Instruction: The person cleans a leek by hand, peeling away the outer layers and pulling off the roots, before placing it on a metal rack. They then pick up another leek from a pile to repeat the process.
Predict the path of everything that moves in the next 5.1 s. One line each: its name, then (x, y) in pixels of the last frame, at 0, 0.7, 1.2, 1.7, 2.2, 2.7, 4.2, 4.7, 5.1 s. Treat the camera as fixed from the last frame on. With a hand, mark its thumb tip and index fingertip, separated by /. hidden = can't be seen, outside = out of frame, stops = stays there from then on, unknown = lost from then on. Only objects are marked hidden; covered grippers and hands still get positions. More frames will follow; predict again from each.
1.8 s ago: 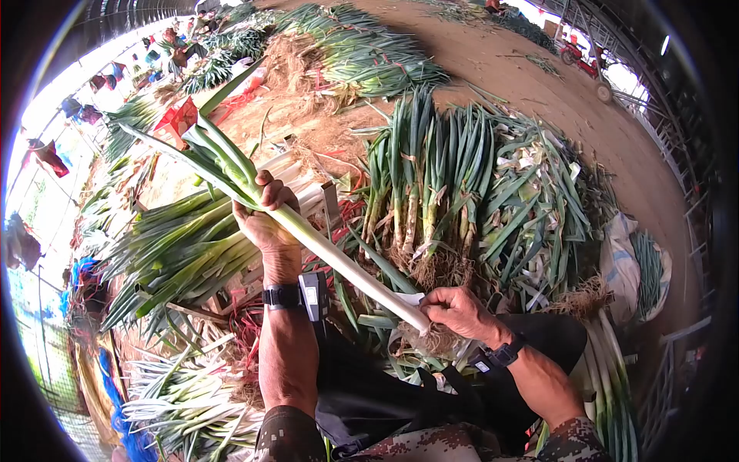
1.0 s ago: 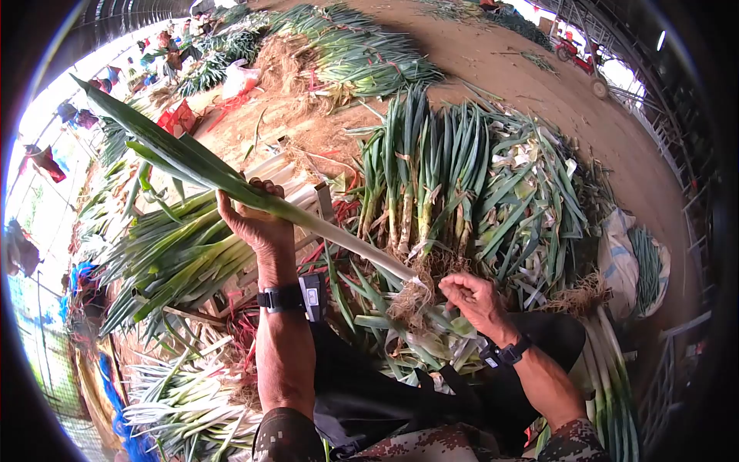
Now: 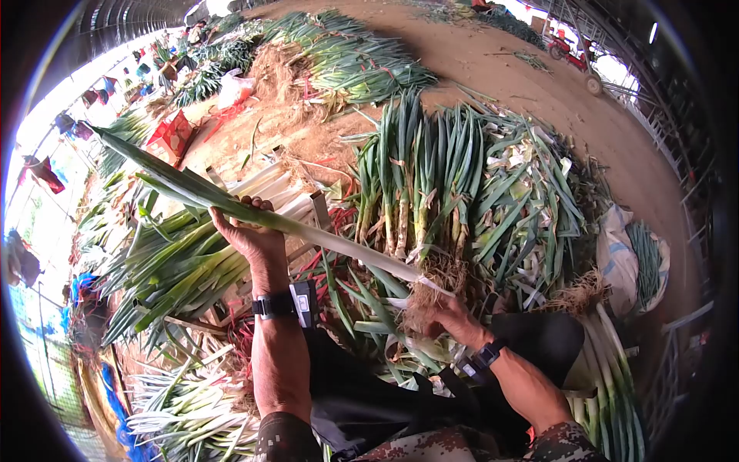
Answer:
long leek with white stalk: (268, 218) (279, 214) (302, 224) (318, 206) (319, 201) (323, 210) (488, 210) (550, 236) (527, 238)
left hand: (210, 207)/(236, 200) (238, 183)/(258, 176) (267, 186)/(279, 195) (278, 170)/(290, 176) (272, 173)/(288, 178) (279, 172)/(296, 181) (459, 218)/(474, 202) (479, 276)/(480, 231) (479, 283)/(476, 270)
right hand: (423, 312)/(419, 304) (446, 366)/(447, 360) (493, 393)/(485, 394) (534, 362)/(527, 344) (485, 315)/(498, 270) (477, 339)/(469, 358) (536, 211)/(508, 190) (593, 194)/(567, 188) (511, 260)/(493, 224)

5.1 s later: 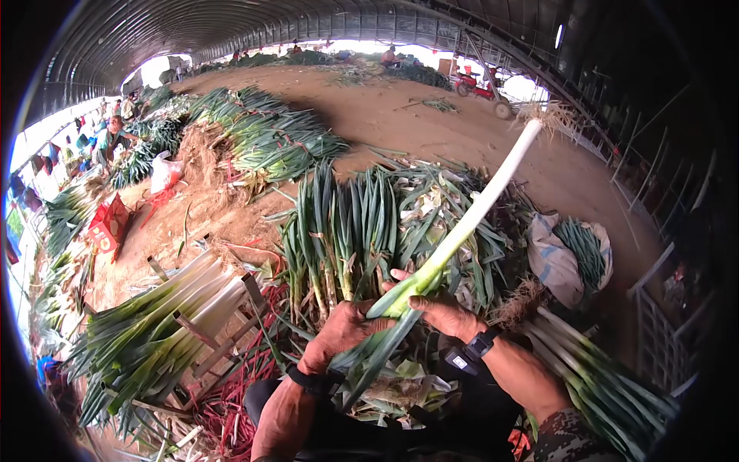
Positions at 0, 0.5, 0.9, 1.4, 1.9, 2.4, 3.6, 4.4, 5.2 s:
long leek with white stalk: (425, 278) (535, 174) (587, 165) (537, 176) (499, 196) (602, 169) (619, 349) (611, 354) (600, 355)
left hand: (391, 325)/(388, 316) (368, 322)/(358, 318) (376, 320)/(373, 315) (417, 312)/(394, 269) (405, 299)/(407, 298) (395, 343)/(391, 324) (382, 342)/(374, 340) (389, 343)/(386, 344) (513, 298)/(513, 295)
right hand: (410, 300)/(394, 274) (526, 173)/(514, 157) (576, 154)/(570, 144) (527, 161)/(516, 156) (492, 177)/(481, 178) (599, 156)/(590, 151) (619, 361)/(620, 348) (612, 367)/(614, 354) (605, 364)/(604, 354)

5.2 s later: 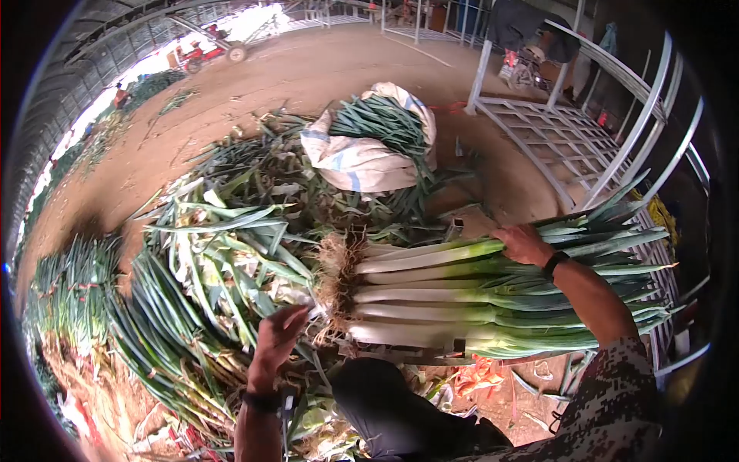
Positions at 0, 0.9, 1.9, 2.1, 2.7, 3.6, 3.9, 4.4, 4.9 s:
long leek with white stalk: (491, 245) (494, 250) (489, 247) (483, 249) (476, 250) hidden hidden hidden hidden
left hand: (305, 317)/(304, 307) (391, 253)/(389, 242) (394, 265)/(394, 252) (394, 266)/(394, 256) (375, 260)/(371, 262) (169, 457)/(162, 443) (205, 439)/(203, 434) (269, 409)/(270, 409) (241, 424)/(244, 421)
right hand: (507, 250)/(496, 238) (514, 257)/(501, 241) (499, 257)/(492, 241) (493, 255)/(491, 244) (493, 254)/(489, 243) (177, 418)/(165, 406) (174, 384)/(167, 374) (188, 359)/(183, 356) (180, 375)/(174, 371)

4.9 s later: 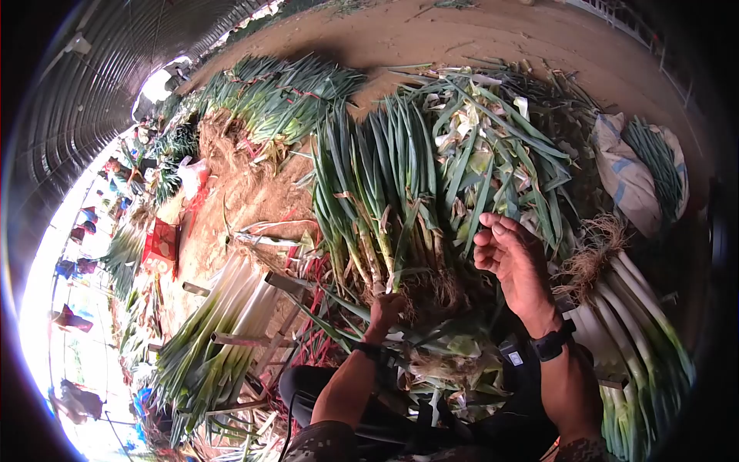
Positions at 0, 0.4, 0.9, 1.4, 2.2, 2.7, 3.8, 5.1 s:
leek with full green leaves: hidden hidden hidden hidden hidden hidden (417, 172) (398, 202)
unpeeled leek with dry leaf: (372, 231) (383, 225) (386, 223) (391, 221) (381, 217) (377, 216) (326, 228) (326, 228)
left hand: (401, 300)/(403, 299) (431, 294)/(413, 267) (427, 286)/(418, 282) (434, 290)/(430, 275) (401, 256)/(415, 257) (387, 258)/(397, 261) (429, 262)/(417, 265) (442, 295)/(445, 295)
right hand: (499, 227)/(485, 218) (501, 229)/(486, 219) (503, 230)/(490, 220) (490, 230)/(477, 222) (476, 234)/(464, 224) (475, 235)/(462, 226) (479, 238)/(467, 231) (467, 233)/(456, 226)

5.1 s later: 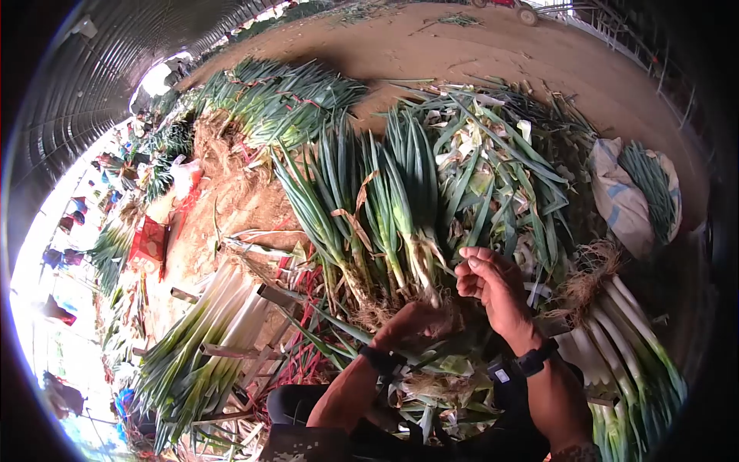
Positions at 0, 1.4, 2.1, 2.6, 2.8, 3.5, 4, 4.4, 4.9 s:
leek with full green leaves: (405, 225) (368, 266) (350, 218) (313, 253) (310, 253) (319, 244) (294, 268) (315, 270) (300, 273)
left hand: (441, 317)/(442, 316) (367, 282)/(372, 270) (356, 278)/(366, 273) (350, 275)/(366, 281) (358, 279)/(369, 284) (363, 285)/(368, 290) (305, 266)/(321, 254) (342, 276)/(348, 269) (302, 266)/(314, 255)
right hand: (476, 261)/(465, 253) (438, 309)/(424, 322) (428, 288)/(407, 306) (402, 314)/(396, 322) (407, 311)/(396, 325) (417, 304)/(399, 326) (395, 323)/(396, 335) (386, 308)/(397, 288) (410, 290)/(406, 284)

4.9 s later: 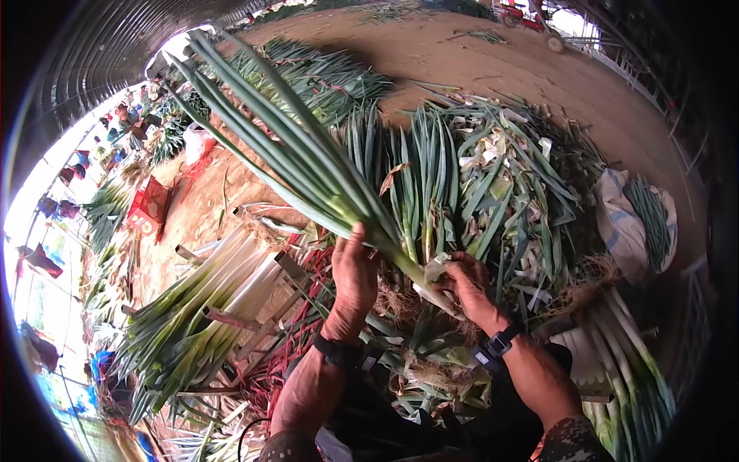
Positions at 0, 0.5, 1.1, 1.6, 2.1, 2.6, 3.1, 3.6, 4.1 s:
leek with full green leaves: (364, 225) (300, 250) (268, 266) (256, 264) (271, 251) (281, 243) (282, 236) (295, 232) (303, 234)
left hand: (357, 224)/(364, 217) (270, 232)/(296, 217) (235, 246)/(276, 210) (219, 247)/(262, 213) (234, 236)/(258, 221) (251, 235)/(268, 219) (259, 236)/(277, 217) (284, 232)/(279, 206) (297, 231)/(289, 209)
right hand: (447, 264)/(443, 260) (444, 344)/(444, 344) (360, 329)/(359, 312) (446, 361)/(451, 356) (413, 323)/(415, 306) (394, 304)/(396, 298) (421, 288)/(420, 276) (385, 275)/(385, 254) (397, 289)/(397, 287)

